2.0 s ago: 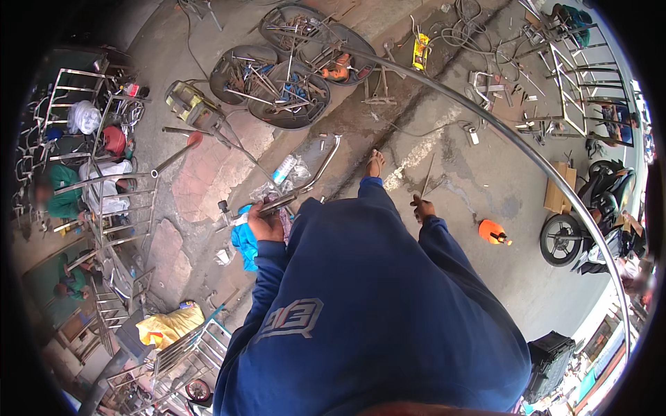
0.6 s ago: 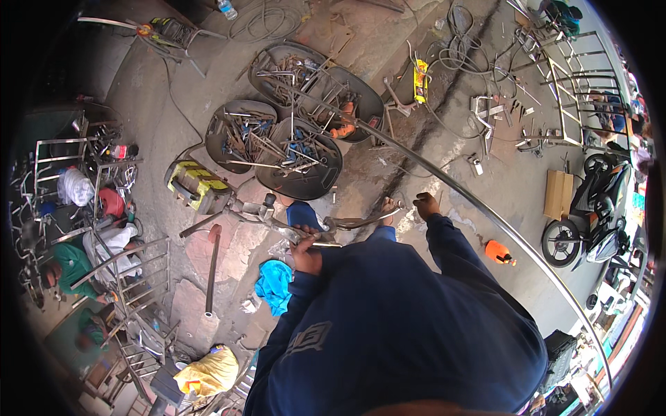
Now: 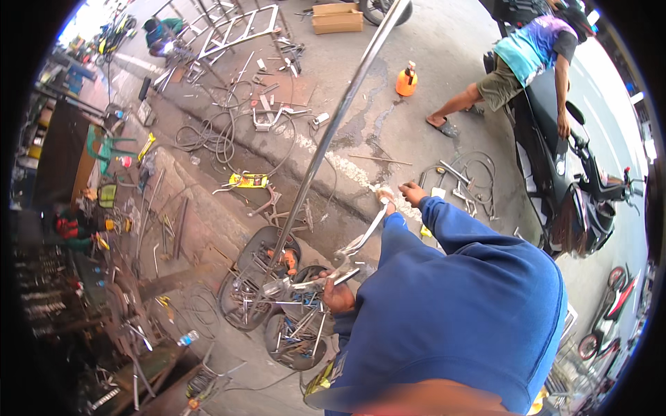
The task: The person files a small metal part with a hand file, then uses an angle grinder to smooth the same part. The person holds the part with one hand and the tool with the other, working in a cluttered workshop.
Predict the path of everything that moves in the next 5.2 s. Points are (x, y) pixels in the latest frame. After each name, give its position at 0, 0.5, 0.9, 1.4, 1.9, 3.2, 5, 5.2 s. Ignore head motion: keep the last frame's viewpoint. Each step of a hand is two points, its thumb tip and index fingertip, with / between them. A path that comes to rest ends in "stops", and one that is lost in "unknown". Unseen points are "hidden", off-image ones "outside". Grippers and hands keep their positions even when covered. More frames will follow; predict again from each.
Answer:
bent chrome bracket with black knob: (338, 270) (417, 184) (424, 163) (418, 148) (387, 123) (306, 60) (341, 30) (350, 7)
long-nose pliers with blue-grey handles: hidden hidden hidden hidden hidden (268, 79) (283, 57) (270, 77)
left hand: (330, 283)/(316, 277) (393, 166)/(398, 165) (402, 102)/(423, 114) (397, 85)/(422, 98) (359, 82)/(384, 80) (302, 43)/(310, 50) (338, 33)/(337, 34) (352, 7)/(353, 12)
right hand: (397, 186)/(400, 186) (485, 178)/(477, 179) (481, 206)/(476, 206) (472, 204)/(467, 203) (457, 149)/(449, 151) (270, 82)/(267, 76) (282, 64)/(281, 61) (276, 76)/(277, 81)

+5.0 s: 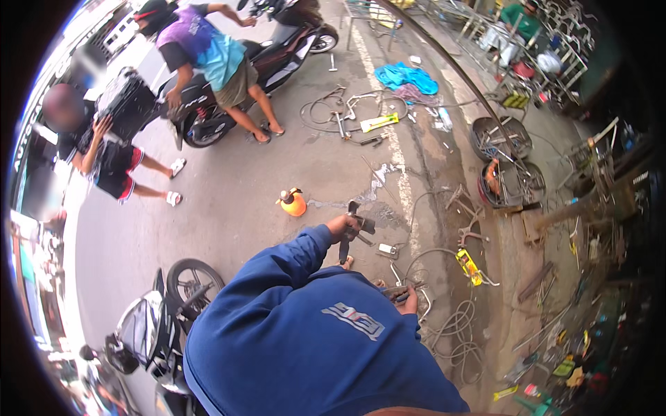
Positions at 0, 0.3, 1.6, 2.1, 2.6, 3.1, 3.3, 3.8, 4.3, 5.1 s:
bent chrome bracket with black knob: (350, 231) (318, 233) (181, 257) (167, 228) (167, 196) (162, 177) (154, 174) (154, 174) (156, 173) (158, 170)
long-nose pliers with blue-grey handles: (401, 293) (439, 270) (258, 229) (176, 213) (169, 171) (173, 164) (165, 158) (158, 152) (168, 161) (154, 159)
left hand: (359, 227)/(359, 231) (320, 226)/(326, 221) (182, 255)/(175, 237) (172, 217)/(160, 211) (175, 183)/(164, 178) (170, 171)/(163, 162) (162, 165)/(156, 157) (160, 168)/(158, 160) (163, 168)/(158, 162) (165, 165)/(161, 156)
right hand: (410, 283)/(407, 289) (437, 262)/(435, 261) (269, 253)/(261, 246) (187, 216)/(189, 223) (172, 171)/(182, 175) (171, 170)/(183, 163) (170, 157)/(171, 150) (168, 142)/(158, 142) (174, 161)/(176, 165) (159, 161)/(157, 169)

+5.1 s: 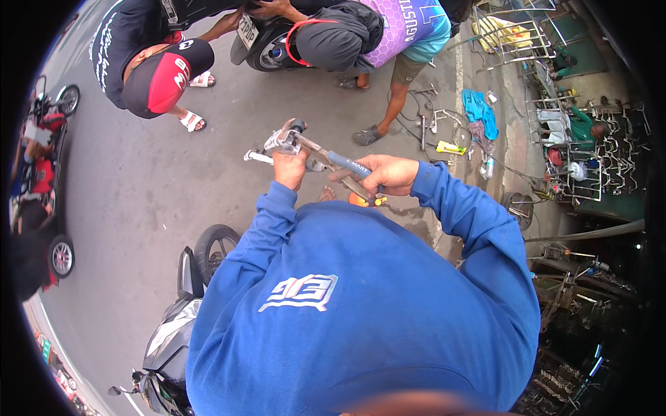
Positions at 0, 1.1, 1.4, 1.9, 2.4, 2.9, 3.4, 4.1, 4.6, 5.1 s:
bent chrome bracket with black knob: (283, 145) (276, 157) (270, 154) (273, 154) (268, 158) (282, 157) (289, 154) (309, 138) (294, 129) (300, 138)
long-nose pliers with blue-grey handles: (333, 159) (332, 152) (326, 137) (328, 125) (329, 160) (337, 162) (342, 174) (359, 156) (351, 124) (352, 119)
left hand: (309, 148)/(296, 120) (304, 156)/(293, 122) (287, 144)/(282, 117) (293, 144)/(283, 118) (295, 148)/(282, 124) (315, 149)/(301, 126) (322, 153)/(311, 131) (353, 150)/(339, 104) (328, 129)/(316, 95) (325, 128)/(310, 102)
right hand: (371, 192)/(333, 181) (361, 168)/(354, 145) (366, 147)/(348, 116) (374, 118)/(346, 96) (376, 190)/(351, 182) (351, 183)/(355, 188) (349, 196)/(346, 197) (379, 181)/(377, 160) (388, 138)/(377, 111) (388, 113)/(372, 95)

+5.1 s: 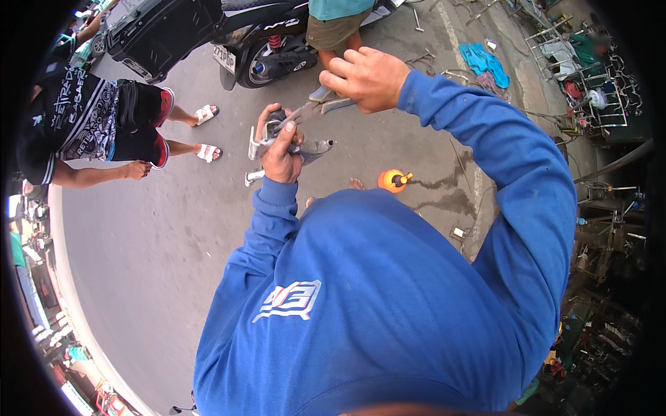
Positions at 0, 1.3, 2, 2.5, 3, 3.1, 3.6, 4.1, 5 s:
bent chrome bracket with black knob: (275, 140) (262, 166) (269, 176) (288, 183) (331, 189) (344, 183) (409, 187) (398, 200) (414, 169)
long-nose pliers with blue-grey handles: (317, 106) (322, 159) (334, 175) (348, 198) (381, 202) (394, 192) (444, 181) (431, 219) (444, 174)
left hand: (292, 124)/(275, 105) (293, 145)/(275, 124) (311, 163)/(287, 132) (327, 180)/(315, 148) (370, 199)/(360, 155) (382, 192)/(370, 149) (427, 189)/(422, 159) (421, 199)/(417, 169) (425, 148)/(430, 142)
right hand: (353, 87)/(327, 77) (338, 187)/(354, 183) (342, 199)/(354, 205) (349, 221)/(346, 217) (397, 220)/(398, 191) (410, 208)/(413, 183) (470, 190)/(466, 171) (446, 244)/(437, 223) (435, 168)/(427, 166)

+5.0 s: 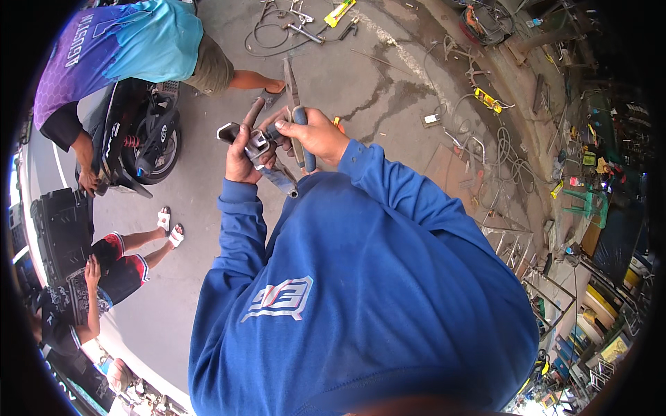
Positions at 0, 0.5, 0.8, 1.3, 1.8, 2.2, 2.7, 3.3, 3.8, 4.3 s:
bent chrome bracket with black knob: (260, 148) (264, 148) (283, 143) (306, 153) (299, 147) (299, 136) (282, 139) (272, 152) (265, 137) (271, 131)
long-nose pliers with blue-grey handles: (298, 116) (301, 119) (318, 111) (349, 126) (362, 137) (340, 100) (324, 114) (308, 133) (355, 109) (342, 134)
left hand: (240, 124)/(262, 99) (251, 119)/(260, 129) (266, 120)/(269, 122) (291, 124)/(295, 129) (280, 111)/(282, 119) (272, 113)/(273, 116) (276, 126)/(260, 131) (262, 140)/(249, 144) (230, 111)/(251, 106) (247, 112)/(272, 89)
right hand: (277, 124)/(271, 130) (278, 129)/(277, 133) (298, 143)/(295, 118) (328, 149)/(319, 129) (325, 138)/(322, 114) (316, 120)/(307, 115) (300, 117)/(303, 131) (283, 135)/(289, 144) (353, 126)/(347, 116) (376, 169)/(341, 159)

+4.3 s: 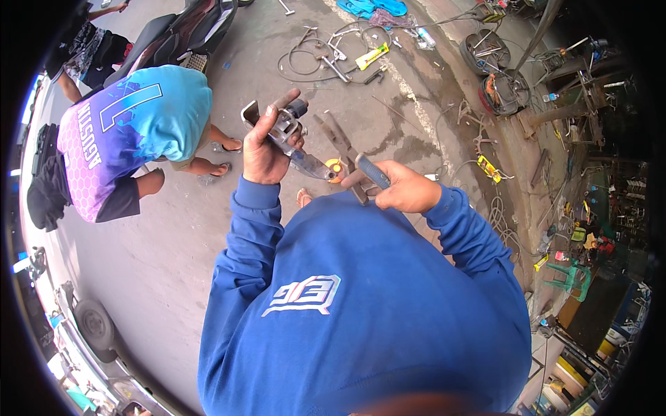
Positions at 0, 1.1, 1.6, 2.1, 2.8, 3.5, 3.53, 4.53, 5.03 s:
bent chrome bracket with black knob: (285, 135) (241, 32) (257, 7) (299, 55) (378, 125) (273, 130) (280, 128) (425, 116) (494, 148)
long-nose pliers with blue-grey handles: (354, 159) (345, 36) (359, 20) (379, 66) (430, 87) (372, 124) (371, 116) (459, 132) (495, 154)
left hand: (268, 106)/(297, 95) (264, 8)/outside outside (372, 67)/(253, 12) (275, 59)/(374, 92) (258, 97)/(294, 101) (272, 98)/(304, 107) (444, 109)/(434, 108) (507, 140)/(497, 134)
right hand: (381, 203)/(347, 185) (393, 66)/(425, 83) (410, 34)/(418, 43) (419, 84)/(417, 69) (465, 87)/(447, 48) (384, 156)/(375, 146) (371, 143)/(367, 138) (442, 134)/(444, 133) (491, 164)/(508, 159)

